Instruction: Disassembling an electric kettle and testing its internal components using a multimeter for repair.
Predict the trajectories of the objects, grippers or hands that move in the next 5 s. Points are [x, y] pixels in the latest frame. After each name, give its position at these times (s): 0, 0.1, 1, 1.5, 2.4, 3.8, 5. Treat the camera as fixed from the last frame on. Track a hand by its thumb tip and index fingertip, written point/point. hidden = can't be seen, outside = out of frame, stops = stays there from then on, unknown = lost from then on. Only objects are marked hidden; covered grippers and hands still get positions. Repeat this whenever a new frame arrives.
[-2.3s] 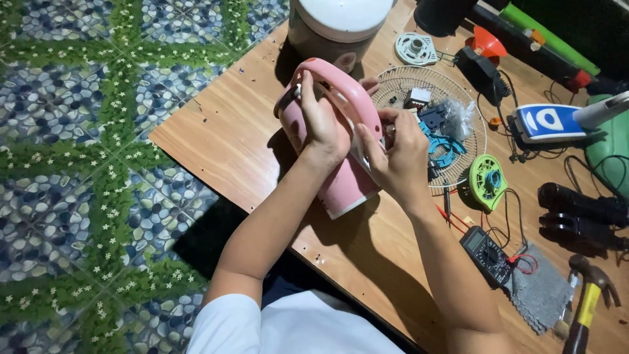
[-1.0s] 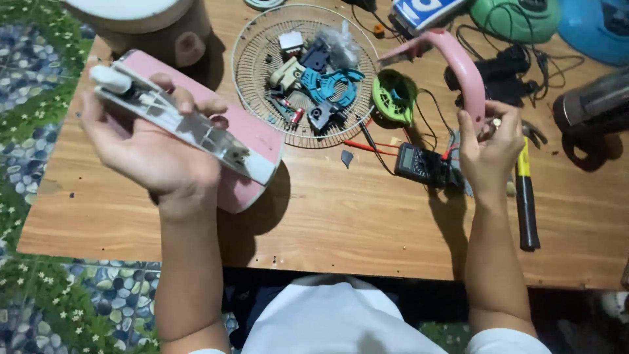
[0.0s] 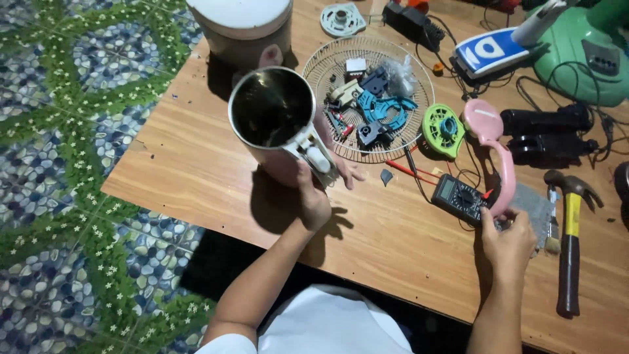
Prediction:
pink electric kettle body: [280, 128] [283, 130] [341, 166] [344, 176] [336, 158] [345, 67] [237, 129]
small tester screwdriver: hidden hidden [435, 210] [448, 233] stops
left hand: [295, 162]/[341, 170] [297, 167]/[344, 173] [377, 234]/[386, 222] [383, 260]/[380, 219] [381, 222]/[385, 212] [242, 98]/[263, 106] [284, 188]/[251, 173]
right hand: [487, 211]/[508, 212] [486, 211]/[508, 212] [430, 216]/[435, 203] [376, 210]/[363, 207] [352, 184]/[348, 168] [386, 99]/[376, 96] [212, 160]/[213, 146]

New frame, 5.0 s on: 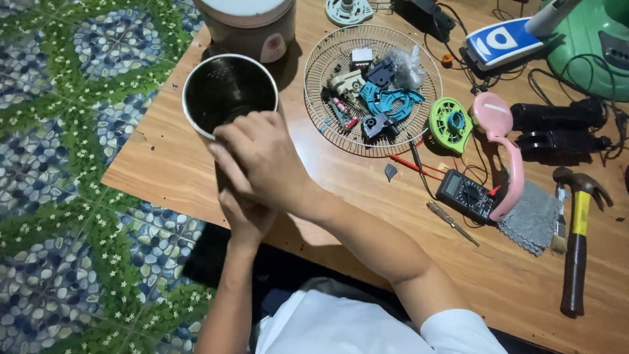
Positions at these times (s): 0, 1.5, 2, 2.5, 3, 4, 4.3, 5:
pink electric kettle body: [236, 118] [211, 165] [205, 165] [202, 160] [202, 157] [206, 160] [213, 154] [205, 162]
white wire fan guard holding spare parts: [374, 90] [356, 91] [367, 68] stops
left hand: [285, 179]/[251, 164] [272, 202]/[268, 209] [266, 204]/[260, 215] [262, 200]/[262, 234] [258, 202]/[263, 239] [257, 205]/[260, 243] [266, 210]/[253, 203] [256, 205]/[258, 245]
right hand: [211, 151]/[212, 136] [354, 149]/[352, 146] [368, 122]/[368, 120] [323, 145]/[333, 117] [331, 135]/[326, 118] [339, 139]/[340, 129] [339, 133]/[340, 129] [353, 103]/[348, 98]

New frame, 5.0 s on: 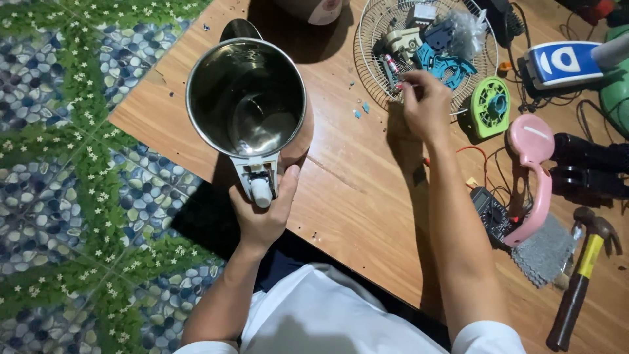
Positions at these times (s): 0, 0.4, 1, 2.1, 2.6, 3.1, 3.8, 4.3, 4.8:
pink electric kettle body: [252, 108] [250, 109] [257, 102] [254, 111] [260, 124] [250, 136] [253, 139] [310, 171] [376, 176]
left hand: [295, 168]/[288, 210] [293, 171]/[288, 211] [299, 165]/[294, 201] [327, 175]/[312, 192] [336, 195]/[320, 196] [325, 215]/[309, 217] [230, 201]/[246, 191] [294, 149]/[293, 82] [352, 73]/[359, 107]
right hand: [404, 86]/[401, 79] [363, 104]/[368, 98] [358, 104]/[360, 104] [357, 121]/[355, 114] [315, 167]/[310, 143] [302, 165]/[301, 151] [290, 205]/[287, 182] [348, 184]/[360, 133] [399, 178]/[408, 128]

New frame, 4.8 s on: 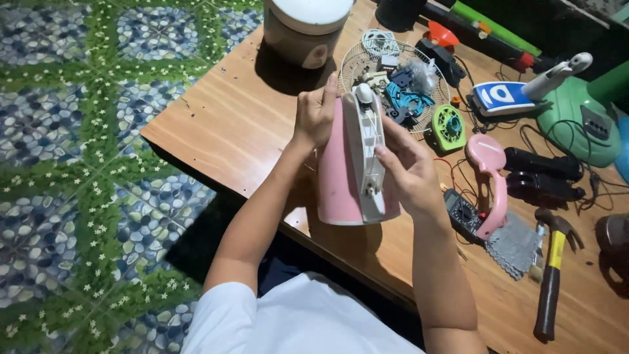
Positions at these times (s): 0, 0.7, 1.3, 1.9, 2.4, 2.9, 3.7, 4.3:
pink electric kettle body: [358, 157] [376, 163] [379, 164] [381, 168] [390, 181] [373, 184] [383, 169] [377, 173]
left hand: [334, 78]/[341, 108] [344, 97]/[345, 131] [356, 91]/[351, 135] [359, 100]/[350, 136] [348, 131]/[352, 123] [335, 119]/[335, 142] [339, 99]/[335, 141] [335, 102]/[334, 145]
right hand: [375, 152]/[378, 115] [382, 198]/[393, 171] [390, 203]/[409, 180] [374, 214]/[400, 178] [410, 229]/[438, 198] [543, 280]/[564, 273] [477, 227]/[487, 209] [451, 230]/[474, 204]

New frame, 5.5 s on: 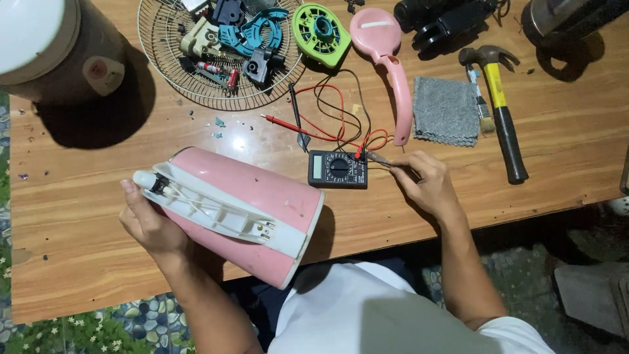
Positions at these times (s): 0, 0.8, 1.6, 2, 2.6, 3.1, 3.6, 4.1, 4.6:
pink electric kettle body: [239, 214] [232, 216] [216, 217] [190, 236] [190, 236] [190, 236] [254, 159] [236, 171] [258, 163]
red and black test probes: [289, 115] [289, 115] [289, 115] [279, 118] [282, 113] [281, 105] [300, 112] [330, 107] [326, 108]
small tester screwdriver: [385, 162] [390, 179] stops
left hand: [123, 179]/[170, 198] [115, 196]/[161, 197] [111, 187]/[160, 209] [97, 218]/[102, 204] outside/[230, 345] [207, 248]/[196, 222] [214, 172]/[199, 157] [255, 183]/[237, 183] [221, 165]/[221, 136]
right hand: [393, 168]/[391, 164] [473, 83]/[492, 62] [377, 116]/[377, 109] [286, 136]/[303, 127] [302, 125]/[306, 121] [302, 127]/[303, 126] [321, 138]/[324, 136] [350, 132]/[352, 129] [348, 130]/[347, 132]

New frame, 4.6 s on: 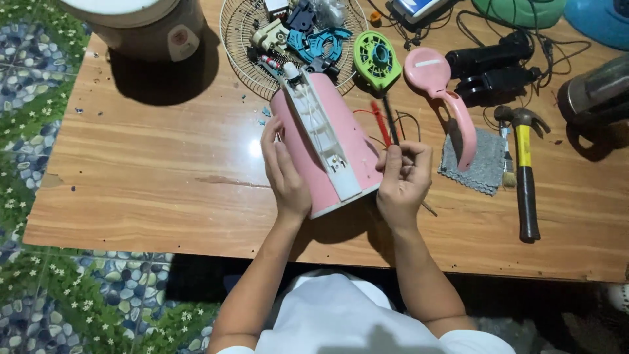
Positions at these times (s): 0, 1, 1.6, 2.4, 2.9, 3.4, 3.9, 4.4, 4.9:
pink electric kettle body: [324, 143] [321, 126] [324, 125] [329, 120] [332, 110] [325, 114] [315, 124] [317, 118] [317, 115]
black digital multimeter: [362, 184] [362, 184] [362, 184] [362, 184] [362, 184] [383, 179] [406, 149] [486, 75] [496, 179]
red and black test probes: [385, 120] [395, 127] [380, 136] [375, 155] [364, 166] stops
left hand: [278, 142]/[283, 119] [259, 155]/[270, 136] [339, 161]/[321, 123] [383, 166]/[385, 137] [375, 164]/[368, 153] [372, 167]/[357, 157] [368, 167]/[354, 160] stops
right hand: [395, 146]/[394, 148] [403, 158]/[404, 158] [389, 158]/[387, 160] [390, 166]/[389, 161] [409, 170]/[414, 162] [370, 198]/[396, 169] [395, 172]/[424, 151] [493, 118]/[506, 93] [514, 208]/[520, 173]

